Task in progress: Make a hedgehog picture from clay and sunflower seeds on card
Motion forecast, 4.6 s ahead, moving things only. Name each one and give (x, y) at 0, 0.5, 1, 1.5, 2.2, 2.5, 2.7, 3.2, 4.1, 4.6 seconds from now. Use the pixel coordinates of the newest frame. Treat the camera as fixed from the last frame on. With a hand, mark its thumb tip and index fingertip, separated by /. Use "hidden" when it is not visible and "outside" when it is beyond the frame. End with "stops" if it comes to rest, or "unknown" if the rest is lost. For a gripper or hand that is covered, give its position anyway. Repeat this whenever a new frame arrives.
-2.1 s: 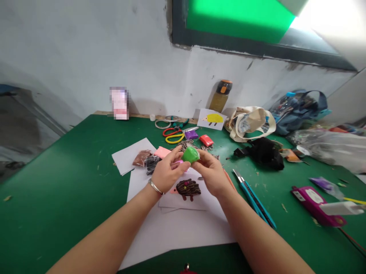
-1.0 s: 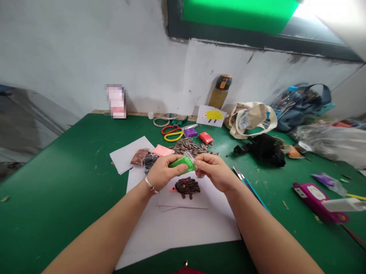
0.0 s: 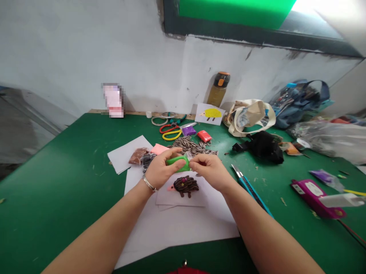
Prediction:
green clay packet: (180, 163) (189, 157) (188, 157) (191, 155) (190, 154) (190, 154) (193, 152) (194, 153) (188, 157) (185, 155)
left hand: (184, 160)/(182, 151) (187, 163)/(186, 155) (185, 164)/(188, 160) (187, 166)/(192, 165) (186, 165)/(188, 167) (187, 167)/(191, 170) (188, 166)/(191, 164) (186, 166)/(192, 157) (188, 162)/(188, 163) (186, 161)/(187, 160)
right hand: (192, 164)/(194, 169) (188, 164)/(193, 170) (190, 164)/(186, 171) (191, 163)/(189, 169) (188, 163)/(189, 169) (189, 162)/(191, 170) (192, 162)/(193, 171) (192, 163)/(192, 168) (186, 167)/(188, 175) (189, 168)/(186, 169)

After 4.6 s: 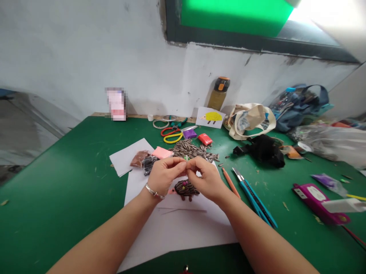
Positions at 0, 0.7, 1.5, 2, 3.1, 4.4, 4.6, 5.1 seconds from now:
left hand: (188, 164)/(188, 163) (188, 165)/(186, 162) (187, 167)/(188, 164) (187, 167)/(188, 164) (189, 170)/(189, 174) (183, 165)/(186, 171) (184, 166)/(186, 172) (184, 171)/(180, 180)
right hand: (190, 170)/(187, 171) (189, 168)/(190, 165) (190, 169)/(188, 170) (191, 170)/(191, 172) (191, 169)/(191, 173) (191, 168)/(191, 175) (192, 169)/(191, 175) (191, 174)/(193, 180)

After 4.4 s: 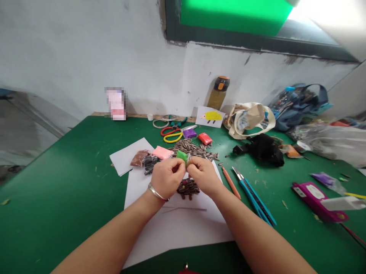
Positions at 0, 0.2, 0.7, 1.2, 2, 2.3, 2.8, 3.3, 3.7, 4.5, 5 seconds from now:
green clay packet: (182, 156) (182, 155) (181, 162) (184, 165) (184, 165) (184, 166) (183, 167) (183, 166) (184, 167) (179, 161) (175, 159)
left hand: (183, 164)/(185, 170) (183, 165)/(185, 171) (184, 170)/(180, 179) (183, 168)/(180, 175) (189, 178)/(187, 150) (185, 172)/(187, 154) (185, 170)/(187, 156) (184, 169)/(186, 154) (182, 170)/(187, 156) (180, 165)/(179, 151) (174, 163)/(175, 149)
right hand: (191, 167)/(191, 174) (191, 168)/(191, 174) (190, 173)/(192, 178) (191, 171)/(193, 175) (192, 164)/(194, 174) (193, 163)/(193, 160) (188, 170)/(186, 173) (188, 168)/(187, 170) (190, 168)/(190, 174) (200, 154)/(199, 158) (199, 159)/(199, 157)

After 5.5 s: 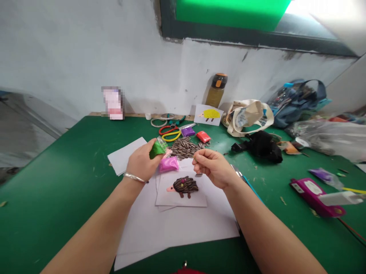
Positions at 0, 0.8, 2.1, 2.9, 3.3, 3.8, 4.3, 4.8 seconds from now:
green clay packet: (158, 148) (166, 157) (162, 157) stops
small bit of green clay: hidden hidden (187, 160) hidden hidden hidden (190, 176) (192, 179)
left hand: (162, 153)/(157, 140) (172, 162)/(165, 146) (188, 163)/(185, 169) (188, 163)/(188, 164) (187, 160)/(186, 170) (183, 156)/(184, 166) (182, 159)/(184, 166) (183, 162)/(184, 169)
right hand: (197, 155)/(195, 158) (197, 154)/(198, 159) (191, 161)/(186, 163) (186, 168)/(178, 160) (186, 167)/(180, 168) (193, 159)/(192, 164) (192, 176)/(191, 179) (196, 181)/(194, 185)

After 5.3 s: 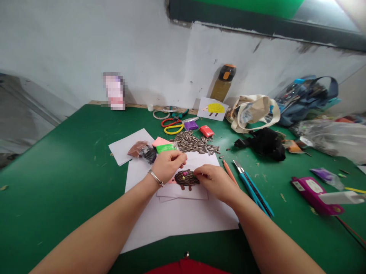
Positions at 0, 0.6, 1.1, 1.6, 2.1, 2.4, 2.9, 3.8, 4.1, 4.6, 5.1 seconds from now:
left hand: (187, 156)/(186, 163) (188, 162)/(184, 173) (188, 164)/(186, 173) (188, 165)/(187, 173) (186, 166)/(189, 170) (187, 174)/(192, 180) (185, 173)/(190, 174) (184, 175)/(188, 182) (183, 179)/(186, 184) stops

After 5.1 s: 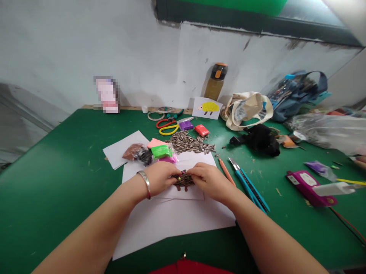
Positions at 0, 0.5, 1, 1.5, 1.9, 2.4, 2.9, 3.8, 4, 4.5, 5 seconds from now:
red clay packet: (201, 130) (201, 130) (201, 130) (201, 130) (201, 130) (201, 130) (201, 130) (201, 130) (201, 130) (198, 128) (186, 148)
left hand: (176, 181)/(181, 185) (181, 180)/(183, 180) (185, 182)/(184, 180) (183, 181)/(182, 182) (182, 183)/(182, 181) (187, 188)/(183, 179) (187, 189)/(183, 178) (187, 187)/(183, 178) (188, 186)/(182, 176) (181, 168)/(178, 168) (181, 156)/(179, 143)
right hand: (194, 175)/(185, 177) (196, 175)/(189, 178) (196, 173)/(190, 177) (198, 173)/(192, 177) (196, 177)/(191, 181) (200, 182)/(194, 176) (198, 180)/(194, 179) (198, 174)/(195, 177) (198, 167)/(195, 172) (199, 131)/(202, 129) (191, 150)/(185, 145)

